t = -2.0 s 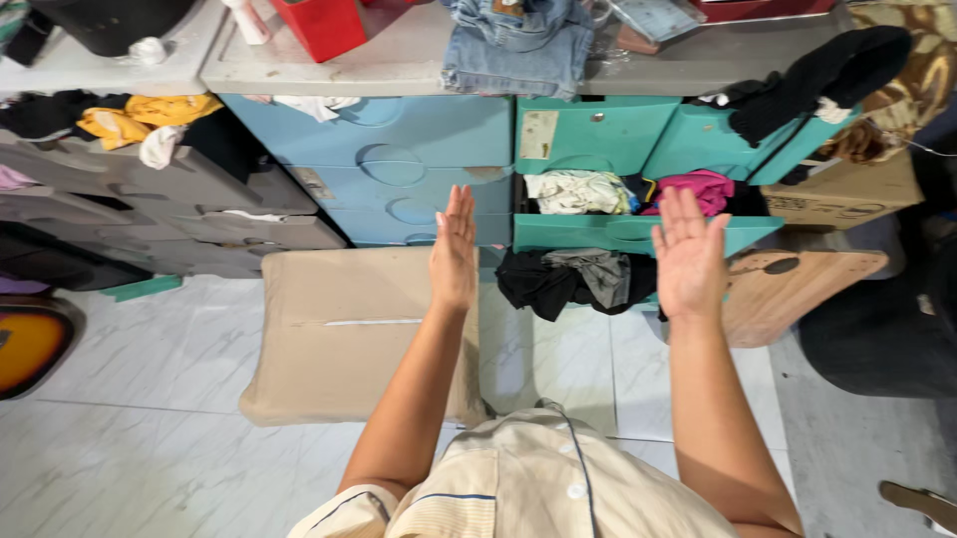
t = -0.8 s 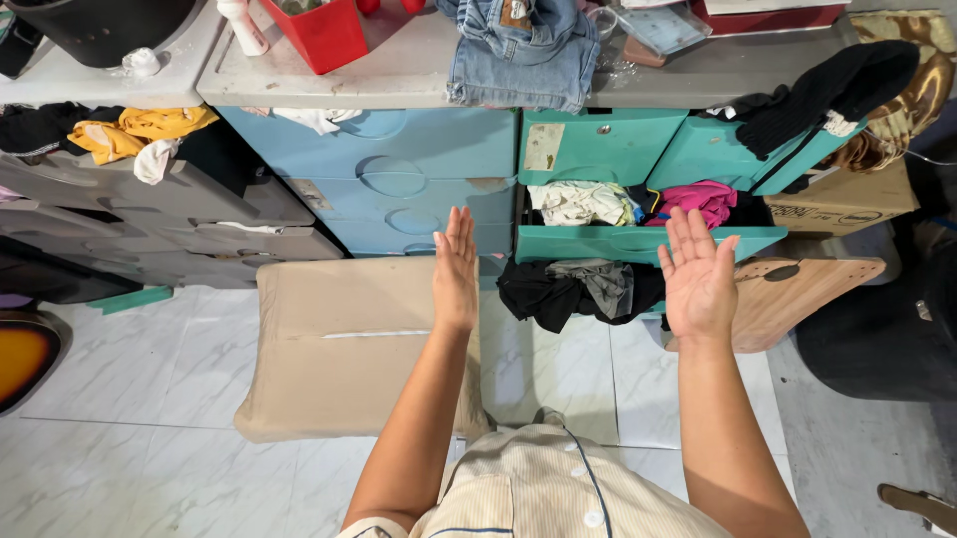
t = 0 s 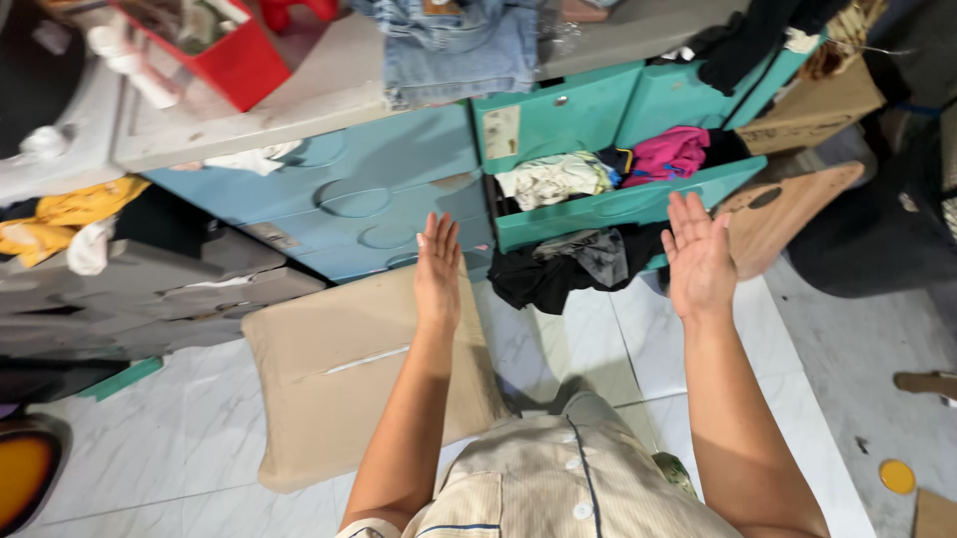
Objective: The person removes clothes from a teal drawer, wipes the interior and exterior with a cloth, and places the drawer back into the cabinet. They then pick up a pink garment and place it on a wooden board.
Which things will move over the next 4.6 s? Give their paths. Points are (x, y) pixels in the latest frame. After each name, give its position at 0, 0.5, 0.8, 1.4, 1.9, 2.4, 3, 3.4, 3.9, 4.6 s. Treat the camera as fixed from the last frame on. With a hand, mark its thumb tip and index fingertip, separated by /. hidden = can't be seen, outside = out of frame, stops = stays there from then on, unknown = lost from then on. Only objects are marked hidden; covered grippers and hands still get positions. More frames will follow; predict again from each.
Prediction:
teal drawer with magenta and white clothes: (621, 184) (621, 184) (621, 184) (606, 206) (608, 203) (615, 220) (627, 226) (628, 231) (636, 245) (766, 308)
left hand: (418, 238)/(434, 213) (479, 211)/(475, 208) (483, 219)/(471, 219) (490, 237)/(477, 244) (488, 236)/(479, 239) (489, 242)/(482, 246) (519, 290)/(510, 294) (522, 270)/(504, 276) (514, 271)/(508, 264) (641, 247)/(637, 243)
right hand: (729, 215)/(687, 192) (726, 189)/(712, 179) (712, 173)/(713, 166) (697, 188)/(716, 180) (714, 197)/(732, 203) (727, 242)/(736, 242) (750, 242)/(762, 246) (750, 246)/(756, 246) (756, 245)/(763, 255) (885, 398)/(885, 413)

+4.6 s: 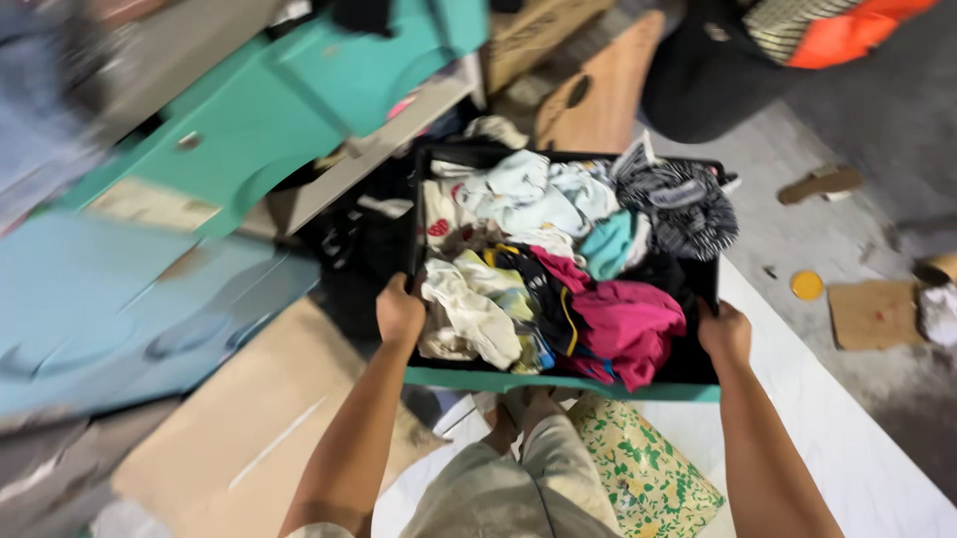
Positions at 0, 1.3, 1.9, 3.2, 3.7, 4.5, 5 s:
teal drawer with magenta and white clothes: (565, 272) (719, 282) (674, 278) stops
teal drawer with black clothes: (438, 235) (438, 235) (438, 235) (438, 235) (438, 235) (418, 270) (416, 275)
left hand: (411, 284)/(408, 278) (638, 219)/(631, 217) (678, 227)/(669, 209) (417, 325)/(367, 305) (389, 306)/(329, 297) (300, 308)/(274, 325) (290, 305)/(271, 316)
right hand: (699, 301)/(707, 310) (795, 358)/(789, 375) (799, 307)/(790, 307) (541, 242)/(542, 237) (485, 216)/(502, 189) (480, 157)/(484, 145) (500, 177)/(506, 176)

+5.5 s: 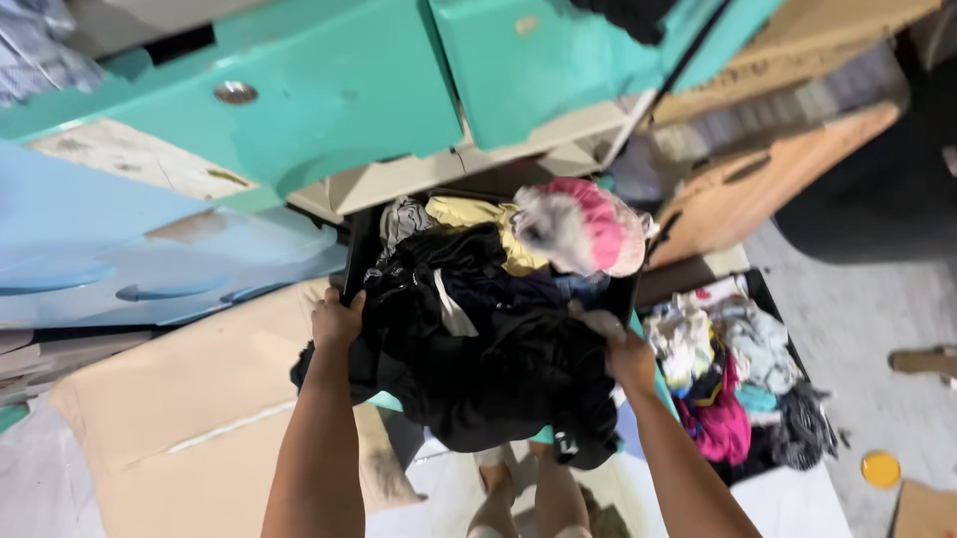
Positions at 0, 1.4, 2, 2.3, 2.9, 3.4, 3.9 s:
teal drawer with black clothes: (486, 321) (784, 427) (761, 317) stops
left hand: (363, 297)/(340, 300) (754, 307)/(745, 294) (710, 292)/(715, 268) (624, 277)/(615, 254) (460, 263)/(451, 236) (454, 257)/(453, 238) (460, 302)/(459, 282)
right hand: (612, 337)/(621, 342) outside (898, 465)/(912, 465) (826, 357)/(829, 343) (546, 245)/(544, 216) (540, 232)/(531, 216) (543, 275)/(542, 259)

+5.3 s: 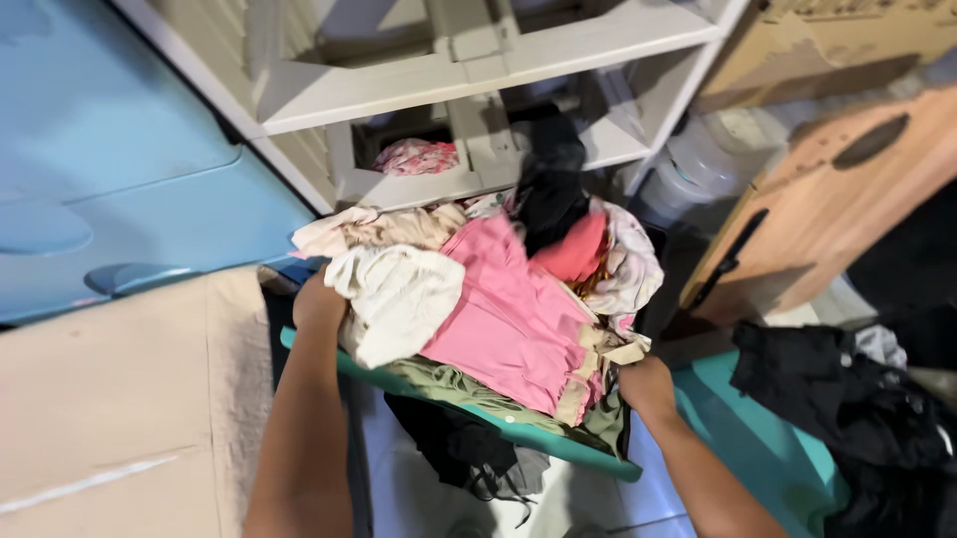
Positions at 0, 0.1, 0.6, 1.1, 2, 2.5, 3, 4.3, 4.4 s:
teal drawer with pink, cream and olive clothes: (478, 321) (487, 319) (508, 344) (542, 370) outside outside outside outside outside
left hand: (344, 271)/(339, 270) (347, 285)/(344, 285) (341, 331)/(340, 333) (365, 386)/(359, 371) outside (942, 342)/(907, 337) outside (563, 415)/(543, 390) (518, 413)/(502, 394)
right hand: (629, 361)/(629, 359) (641, 357)/(643, 356) (674, 397)/(685, 395) (746, 427)/(751, 422) outside outside outside (640, 405)/(644, 381) (590, 406)/(594, 388)

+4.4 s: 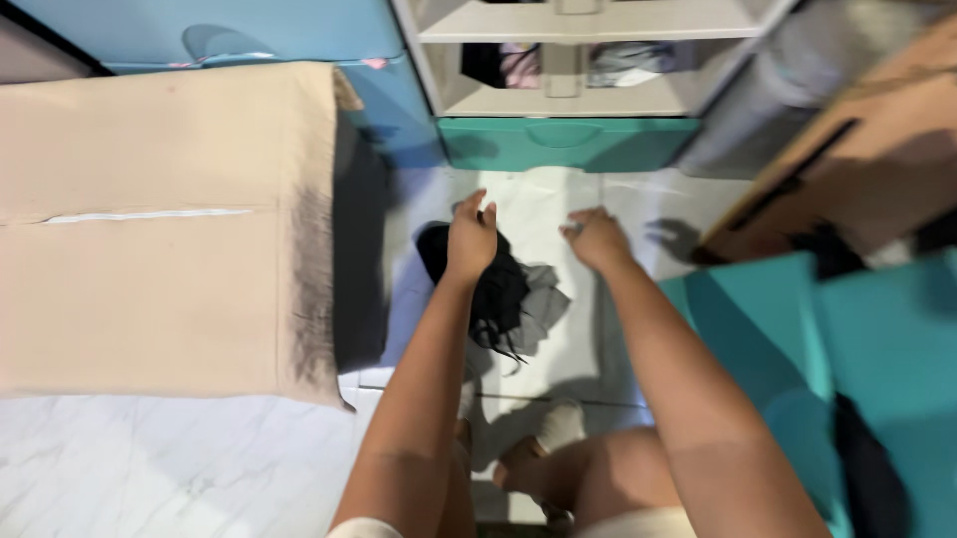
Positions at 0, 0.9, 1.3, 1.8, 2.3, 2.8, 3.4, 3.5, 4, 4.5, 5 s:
teal drawer with pale pink, gray and green clothes: (565, 139) (565, 139) (565, 139) (565, 139) (565, 139) (565, 139) (608, 131) (610, 135) (618, 145) (613, 150) (609, 151)
black and gray clothes bundle: (498, 294) (512, 231) (852, 232) outside hidden hidden hidden hidden hidden hidden hidden
left hand: (493, 203)/(484, 188) (509, 272)/(494, 211) (811, 275)/(837, 219) outside (605, 195)/(592, 163) (529, 161)/(525, 140) (514, 158)/(510, 132) (515, 157)/(509, 139) (487, 181)/(477, 169) (471, 180)/(464, 172) (470, 190)/(460, 182)
right hand: (565, 231)/(574, 221) (547, 204)/(529, 204) (820, 259)/(844, 224) outside (828, 154)/(854, 147) (586, 188)/(588, 191) (590, 172)/(590, 175) (589, 196)/(587, 196) (651, 228)/(641, 244) (724, 174)/(739, 175) (723, 175)/(735, 178)

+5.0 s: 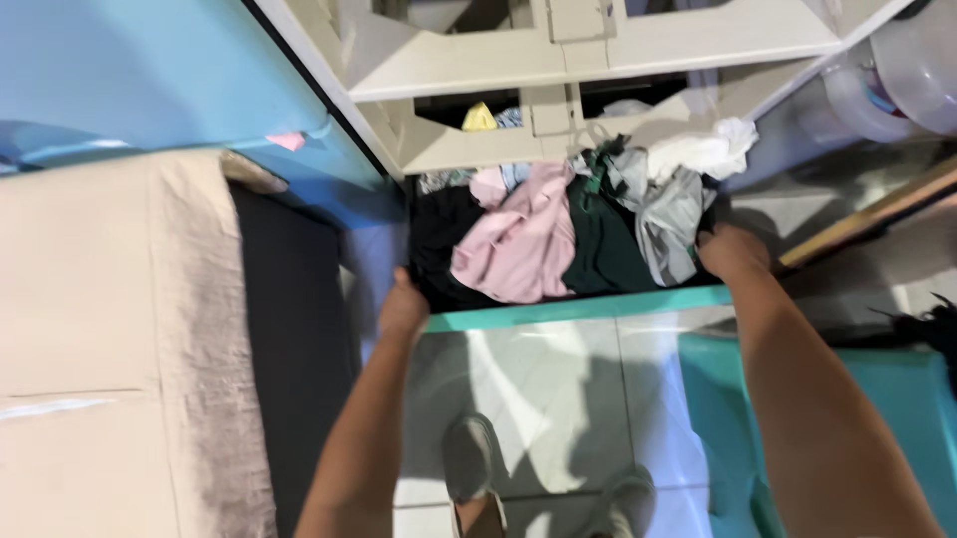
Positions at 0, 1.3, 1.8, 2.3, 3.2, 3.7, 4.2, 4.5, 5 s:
teal drawer with pale pink, gray and green clothes: (565, 239) (569, 273) (568, 289) (507, 348) outside outside outside outside outside
left hand: (412, 282)/(400, 270) (418, 315)/(412, 304) (419, 344)/(419, 338) (348, 385)/(346, 392) outside outside outside outside outside
right hand: (702, 234)/(715, 234) (706, 279)/(707, 287) (709, 269)/(710, 268) (640, 293)/(642, 291) (629, 300)/(665, 278) (374, 301)/(399, 283) (122, 384)/(150, 370) (31, 391)/(67, 369) outside

